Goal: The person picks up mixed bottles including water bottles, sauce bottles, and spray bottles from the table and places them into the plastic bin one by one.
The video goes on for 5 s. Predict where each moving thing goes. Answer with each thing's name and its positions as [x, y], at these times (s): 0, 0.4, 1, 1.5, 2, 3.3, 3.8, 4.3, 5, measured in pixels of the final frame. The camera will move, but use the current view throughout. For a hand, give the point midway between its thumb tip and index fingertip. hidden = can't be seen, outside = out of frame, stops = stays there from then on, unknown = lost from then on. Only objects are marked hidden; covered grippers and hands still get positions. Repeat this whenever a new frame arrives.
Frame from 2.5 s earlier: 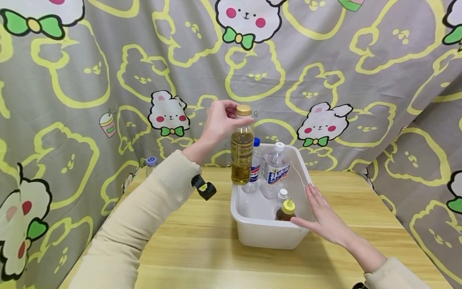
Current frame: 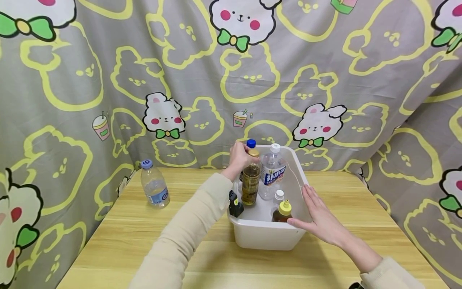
left hand: [256, 157] [255, 161] [255, 162] [255, 162] [255, 159] [210, 162] [191, 175] [170, 179] [150, 180]

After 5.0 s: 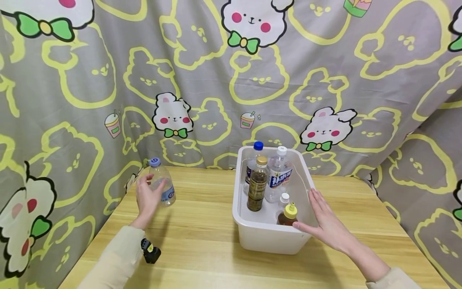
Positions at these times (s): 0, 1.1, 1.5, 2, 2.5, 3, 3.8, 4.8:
clear water bottle with purple cap: [162, 183] [162, 183] [163, 182] [163, 183] [168, 183] [177, 182] [190, 178] [209, 175]
left hand: [158, 178] [151, 166] [153, 163] [154, 162] [159, 161] [170, 157] [185, 151] [203, 144]

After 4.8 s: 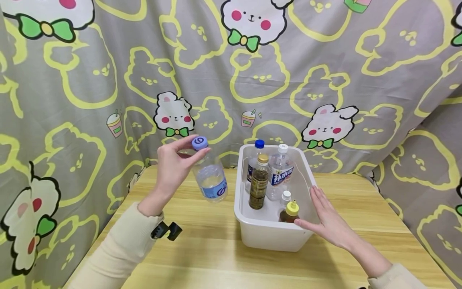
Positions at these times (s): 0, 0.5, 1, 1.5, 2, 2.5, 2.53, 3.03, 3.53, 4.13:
clear water bottle with purple cap: [210, 173] [223, 168] [240, 170] [252, 178] [258, 185] [259, 193] [259, 194] [260, 197] [262, 200] [261, 201]
left hand: [204, 143] [217, 137] [235, 138] [249, 147] [259, 159] [263, 169] [263, 169] [267, 174] [268, 178] [269, 181]

